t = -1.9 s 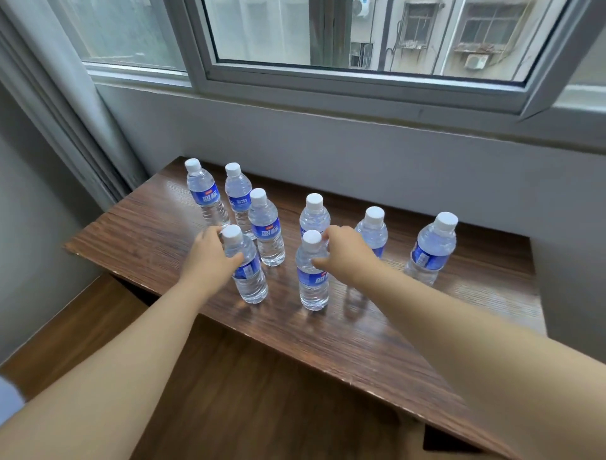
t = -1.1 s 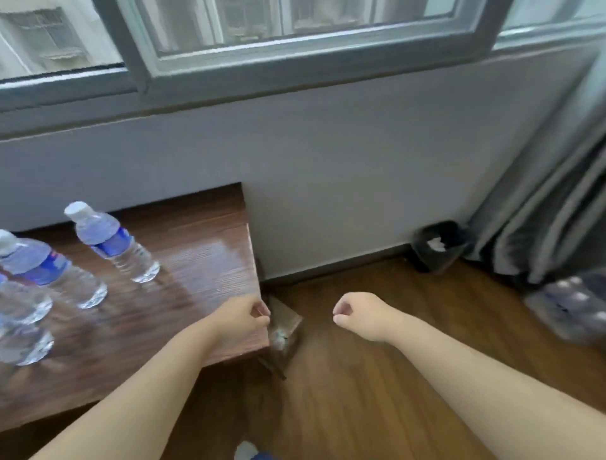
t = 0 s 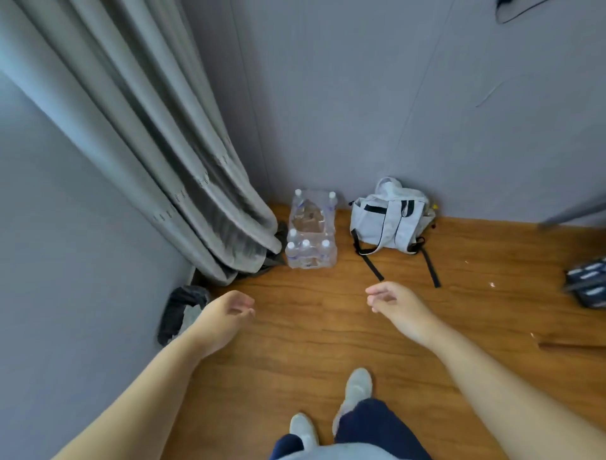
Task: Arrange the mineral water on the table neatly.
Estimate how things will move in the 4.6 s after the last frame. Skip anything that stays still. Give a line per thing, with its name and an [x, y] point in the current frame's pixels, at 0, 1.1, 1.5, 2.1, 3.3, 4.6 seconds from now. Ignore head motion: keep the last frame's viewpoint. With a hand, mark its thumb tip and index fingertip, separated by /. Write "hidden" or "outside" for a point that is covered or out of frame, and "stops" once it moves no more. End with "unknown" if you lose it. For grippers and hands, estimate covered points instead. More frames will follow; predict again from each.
clear water bottle with blue label: [293, 242] [293, 242] [293, 242] [302, 229] [278, 261] [285, 249]
left hand: [253, 308]/[255, 303] [287, 223]/[287, 223] [297, 223]/[292, 227] [291, 222]/[291, 227] [269, 232]/[271, 232] [304, 244]/[304, 237]
right hand: [368, 298]/[363, 294] [307, 218]/[304, 218] [298, 232]/[295, 231] [298, 229]/[299, 223] [276, 260]/[272, 255] [309, 240]/[306, 237]

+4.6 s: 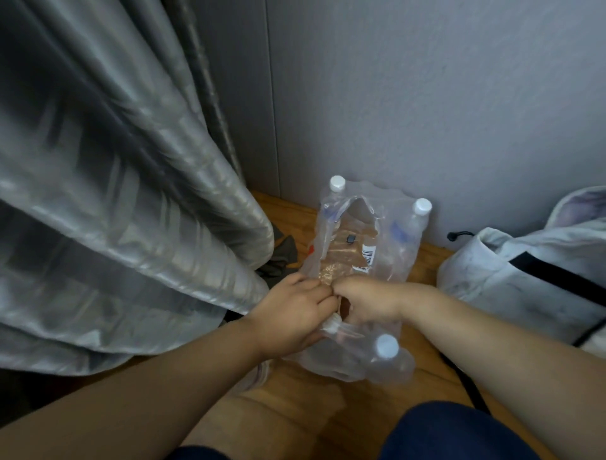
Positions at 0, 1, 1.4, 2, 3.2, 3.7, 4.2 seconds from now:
clear water bottle with blue label: [339, 321] [352, 267] [350, 268] hidden hidden hidden hidden
left hand: [326, 338]/[330, 314] [270, 319]/[262, 302] [233, 384]/[234, 367] unknown
right hand: [342, 320]/[335, 307] [363, 268]/[359, 241] [370, 274]/[361, 240] unknown

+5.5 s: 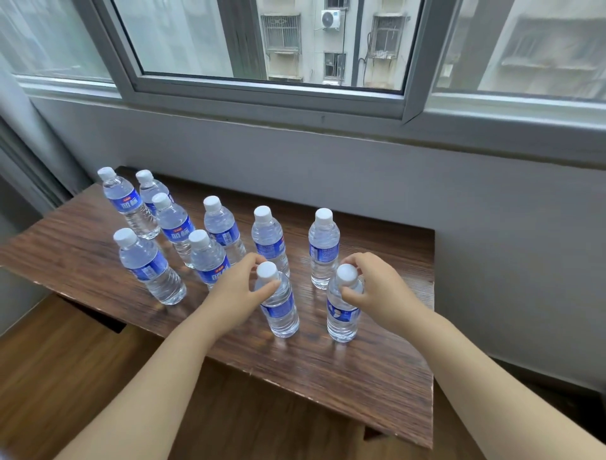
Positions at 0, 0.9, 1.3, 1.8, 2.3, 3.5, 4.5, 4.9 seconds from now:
clear water bottle with blue label: [277, 301] [282, 295] [310, 302] [385, 249] [396, 202] [394, 194] stops
clear water bottle with blue label: [345, 304] [343, 301] [348, 302] [423, 248] [426, 208] [424, 197] stops
left hand: [279, 280]/[273, 270] [295, 323]/[290, 296] [322, 329]/[317, 303] [395, 275]/[388, 257] [405, 222]/[396, 210] [404, 219]/[387, 202] [408, 218]/[382, 203] [403, 218]/[386, 205]
right hand: [342, 287]/[340, 269] [315, 326]/[341, 296] [328, 323]/[346, 294] [400, 267]/[415, 248] [407, 226]/[420, 211] [408, 215]/[427, 203] [408, 214]/[426, 202] [409, 217]/[421, 200]

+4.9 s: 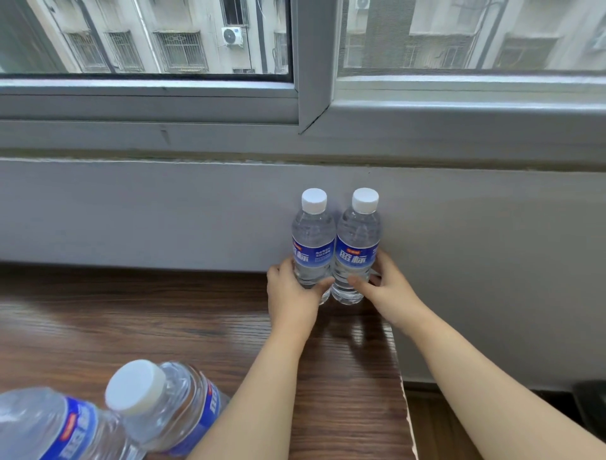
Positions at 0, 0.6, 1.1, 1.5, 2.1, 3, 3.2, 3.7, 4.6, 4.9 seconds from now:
clear water bottle with blue label: [169, 407] [169, 407] [169, 407] [169, 407] [169, 407] [169, 407] [169, 407] [179, 412] [246, 269] [260, 252]
clear water bottle with blue label: [55, 428] [55, 428] [55, 428] [55, 428] [55, 428] [55, 428] [55, 428] [60, 429] [195, 265] [211, 251]
left hand: [334, 279]/[306, 259] [334, 282]/[305, 256] [333, 281]/[305, 252] [332, 280]/[305, 250] [333, 279]/[302, 248] outside outside [113, 451]/[42, 436] [220, 284]/[196, 263] [231, 270]/[210, 249]
right hand: [343, 277]/[355, 245] [346, 278]/[362, 248] [341, 280]/[364, 246] [341, 280]/[365, 247] [341, 276]/[364, 242] [312, 398]/[315, 353] outside/[226, 383] outside/[174, 410] [227, 295]/[239, 274] [240, 276]/[257, 255]

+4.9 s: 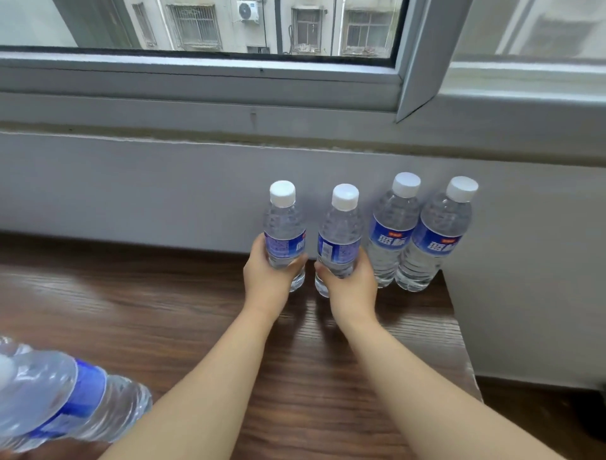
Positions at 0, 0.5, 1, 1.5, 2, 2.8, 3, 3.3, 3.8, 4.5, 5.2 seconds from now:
clear water bottle with blue label: [338, 241] [336, 233] [339, 233] [330, 238] [334, 239] [337, 238] [335, 238] [339, 237] [340, 237] [343, 234] [348, 230]
clear water bottle with blue label: [285, 237] [292, 226] [288, 229] [289, 230] [292, 231] [295, 233] [295, 232] [295, 233] [296, 233] [299, 230] [305, 227]
left hand: [307, 257]/[285, 236] [312, 249]/[292, 225] [306, 256]/[280, 231] [296, 259]/[283, 239] [302, 268]/[287, 236] [303, 277]/[290, 239] [303, 276]/[291, 237] [301, 278]/[291, 238] [302, 278]/[292, 240] [308, 275]/[292, 238] [315, 272]/[298, 236]
right hand: [317, 263]/[335, 244] [315, 257]/[344, 234] [312, 256]/[351, 243] [316, 271]/[335, 245] [317, 262]/[344, 245] [321, 270]/[343, 246] [322, 269]/[336, 241] [313, 267]/[350, 255] [312, 273]/[351, 259] [321, 270]/[355, 257] [331, 270]/[359, 255]

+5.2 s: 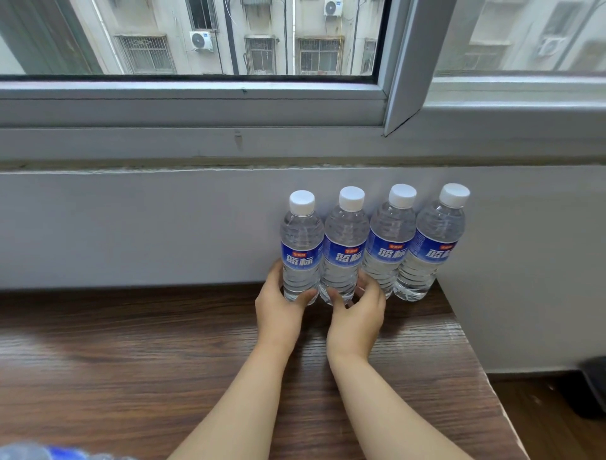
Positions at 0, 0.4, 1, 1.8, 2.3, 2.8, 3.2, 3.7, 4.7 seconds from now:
clear water bottle with blue label: [344, 247] [343, 245] [385, 246] stops
clear water bottle with blue label: [301, 248] [300, 246] [422, 258] stops
clear water bottle with blue label: [57, 453] [57, 453] [57, 453] [57, 453] outside [124, 395] [242, 300] [255, 266] [253, 252]
clear water bottle with blue label: hidden hidden hidden outside outside outside [95, 394] [178, 279] [194, 251]
left hand: [315, 294]/[294, 259] [315, 291]/[287, 260] [311, 307]/[281, 277] outside outside outside [147, 411]/[80, 405] [204, 298]/[165, 279] [210, 275]/[187, 245]
right hand: [331, 290]/[357, 271] [329, 289]/[357, 271] [328, 300]/[362, 283] outside/[255, 422] outside outside/[83, 427] [208, 340]/[224, 308] [226, 290]/[244, 261] [224, 275]/[259, 246]

